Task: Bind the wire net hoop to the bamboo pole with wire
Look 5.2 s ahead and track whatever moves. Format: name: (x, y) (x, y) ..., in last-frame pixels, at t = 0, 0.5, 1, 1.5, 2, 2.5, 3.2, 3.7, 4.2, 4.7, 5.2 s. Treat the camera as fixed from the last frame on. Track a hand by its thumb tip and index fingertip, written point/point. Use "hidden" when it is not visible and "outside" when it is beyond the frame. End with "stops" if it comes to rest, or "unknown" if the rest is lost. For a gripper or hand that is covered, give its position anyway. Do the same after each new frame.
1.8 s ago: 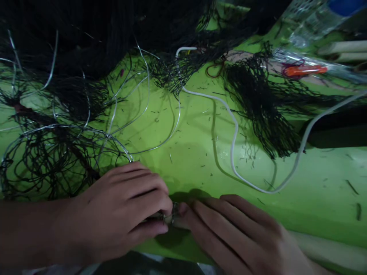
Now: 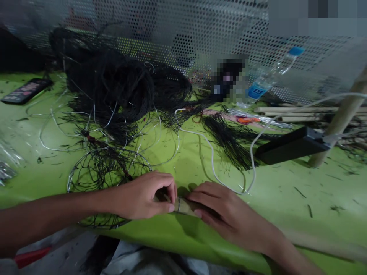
bamboo pole with wire net hoop: (186, 207) (187, 207) (182, 206) (176, 203) (174, 206) (182, 207) (181, 208) (176, 202) (194, 200) (253, 265) (278, 145)
left hand: (173, 207)/(172, 202) (170, 180)/(177, 178) (169, 199)/(169, 201) (170, 194)/(174, 196) (170, 191)/(168, 197) (171, 201)/(173, 198) (174, 200)/(173, 200) (163, 173)/(164, 170) (42, 194)/(43, 160) unknown
right hand: (197, 208)/(186, 202) (199, 195)/(192, 185) (185, 197)/(178, 196) (180, 207)/(179, 202) (174, 198)/(178, 203) (181, 194)/(180, 190) (177, 204)/(179, 199) (176, 210)/(173, 196) (215, 218)/(218, 204) (248, 222)/(247, 198) (300, 185)/(300, 157)

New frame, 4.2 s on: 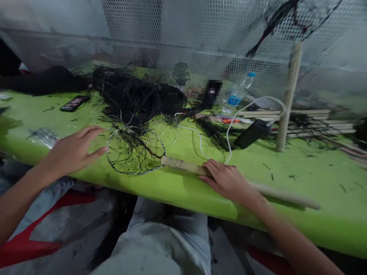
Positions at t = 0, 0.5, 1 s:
bamboo pole with wire net hoop: (189, 167) (205, 158) (214, 116)
left hand: (107, 149)/(107, 133) (106, 71)/(114, 85) outside/(94, 37)
right hand: (202, 175)/(205, 170) (216, 164)/(217, 156) (220, 128)/(227, 123)

